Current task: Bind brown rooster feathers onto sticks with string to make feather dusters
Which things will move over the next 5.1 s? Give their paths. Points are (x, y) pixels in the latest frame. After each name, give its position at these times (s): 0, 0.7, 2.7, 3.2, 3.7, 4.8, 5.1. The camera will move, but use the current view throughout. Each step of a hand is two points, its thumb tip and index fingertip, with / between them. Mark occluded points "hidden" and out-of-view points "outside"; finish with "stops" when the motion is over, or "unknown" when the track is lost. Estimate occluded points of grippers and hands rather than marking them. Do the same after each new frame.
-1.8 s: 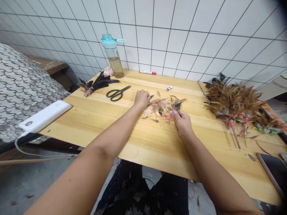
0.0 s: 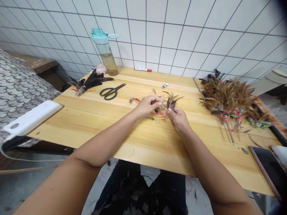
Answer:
small bunch of brown feathers: (171, 103) (164, 102) (175, 101) (170, 103) (173, 102) (170, 103) (168, 103)
left hand: (161, 103)/(161, 104) (168, 108)/(161, 109) (156, 96)/(154, 97) (165, 103)/(162, 102) (166, 101)/(161, 101) (163, 104)/(163, 105) (165, 106)/(164, 108)
right hand: (167, 108)/(166, 110) (162, 111)/(163, 116) (171, 106)/(169, 110) (166, 109)/(165, 112) (168, 107)/(167, 110) (166, 108)/(168, 113) (166, 109)/(167, 113)

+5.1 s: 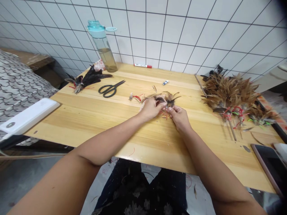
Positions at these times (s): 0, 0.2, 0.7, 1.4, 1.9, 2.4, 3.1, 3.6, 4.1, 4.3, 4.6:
small bunch of brown feathers: (170, 101) (169, 101) (179, 98) (181, 97) (185, 96) (179, 97) (172, 99) (167, 101) (181, 97) (186, 97) (183, 97)
thin brown feather: (155, 88) (155, 88) (155, 88) (153, 87) (164, 91) (167, 96) hidden hidden hidden hidden hidden
left hand: (166, 103)/(165, 105) (166, 105)/(167, 106) (150, 87)/(154, 86) (148, 87)/(151, 87) (159, 92)/(159, 94) (166, 99)/(162, 100) (162, 106)/(163, 108) (164, 108)/(162, 109) (156, 97)/(159, 98) (159, 104)/(162, 104) (166, 114)/(164, 112)
right hand: (167, 107)/(168, 111) (166, 108)/(168, 112) (174, 102)/(175, 106) (176, 101)/(177, 105) (179, 100)/(179, 104) unknown

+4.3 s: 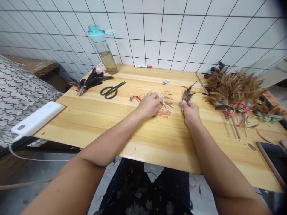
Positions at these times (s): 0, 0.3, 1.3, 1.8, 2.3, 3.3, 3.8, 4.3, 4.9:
small bunch of brown feathers: (187, 96) (183, 96) (169, 100) (171, 100) (171, 100) (166, 99) (182, 94) (184, 94) (181, 95)
left hand: (159, 103)/(162, 103) (166, 113)/(165, 112) (167, 105)/(164, 107) (164, 100)/(166, 98) (169, 107)/(168, 111) unknown
right hand: (180, 98)/(181, 102) (178, 100)/(177, 103) (166, 108)/(169, 112) (165, 107)/(166, 108) (170, 107)/(171, 111) (164, 107)/(164, 110) (176, 100)/(178, 104) (179, 99)/(181, 104) (178, 100)/(178, 106)

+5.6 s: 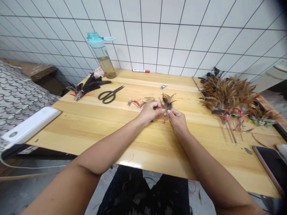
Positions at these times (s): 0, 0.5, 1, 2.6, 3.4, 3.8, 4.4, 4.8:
small bunch of brown feathers: (168, 103) (170, 103) (176, 101) (175, 101) (172, 102) (168, 103) (173, 102) (172, 102)
left hand: (167, 110)/(160, 111) (164, 109)/(164, 107) (163, 110)/(164, 107) (149, 101)/(153, 101) (166, 111)/(166, 113) (164, 111)/(163, 112) (141, 96)/(145, 94) (128, 101)/(130, 102)
right hand: (167, 110)/(167, 115) (165, 110)/(164, 111) (170, 107)/(171, 111) (169, 107)/(170, 110) unknown

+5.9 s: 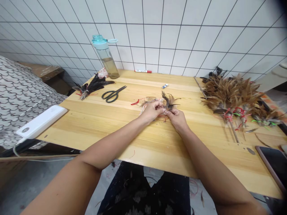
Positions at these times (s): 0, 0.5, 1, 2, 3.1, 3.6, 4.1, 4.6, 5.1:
small bunch of brown feathers: (170, 103) (173, 101) (173, 101) (166, 105) (174, 101) (174, 102) (172, 102) (164, 106) (171, 102)
left hand: (166, 110)/(162, 109) (146, 99)/(148, 98) (151, 101)/(152, 102) (163, 111)/(162, 113) (135, 96)/(137, 95) (149, 107)/(152, 108) (150, 102)/(151, 103) (161, 111)/(159, 113) (145, 96)/(147, 95)
right hand: (163, 110)/(165, 114) (167, 108)/(167, 111) (168, 108)/(168, 112) (163, 113)/(165, 116) (169, 107)/(169, 111) (169, 107)/(169, 111) (168, 108)/(169, 112) (163, 113)/(167, 118) (166, 110)/(167, 113)

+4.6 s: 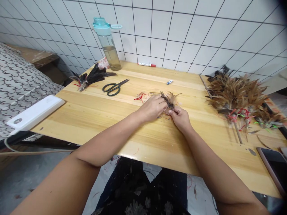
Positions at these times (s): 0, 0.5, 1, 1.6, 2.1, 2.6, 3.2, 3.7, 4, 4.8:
small bunch of brown feathers: (170, 103) (177, 100) (180, 99) (177, 100) (170, 103) (173, 102) (176, 101) (170, 102) (169, 103) (175, 100)
tiny dark gray feather: (157, 116) (157, 116) (157, 116) (157, 116) (157, 116) (157, 116) (159, 114) (165, 107) hidden hidden
left hand: (167, 108)/(164, 110) (150, 91)/(152, 90) (152, 113)/(154, 113) (162, 102)/(161, 101) (165, 105)/(163, 104) (163, 105)/(163, 101) (158, 112)/(158, 115) (163, 109)/(163, 112) (164, 109)/(164, 113) (163, 106)/(163, 108)
right hand: (168, 111)/(171, 115) (171, 108)/(172, 110) (173, 105)/(174, 108) (172, 107)/(172, 110) (168, 110)/(168, 114) unknown

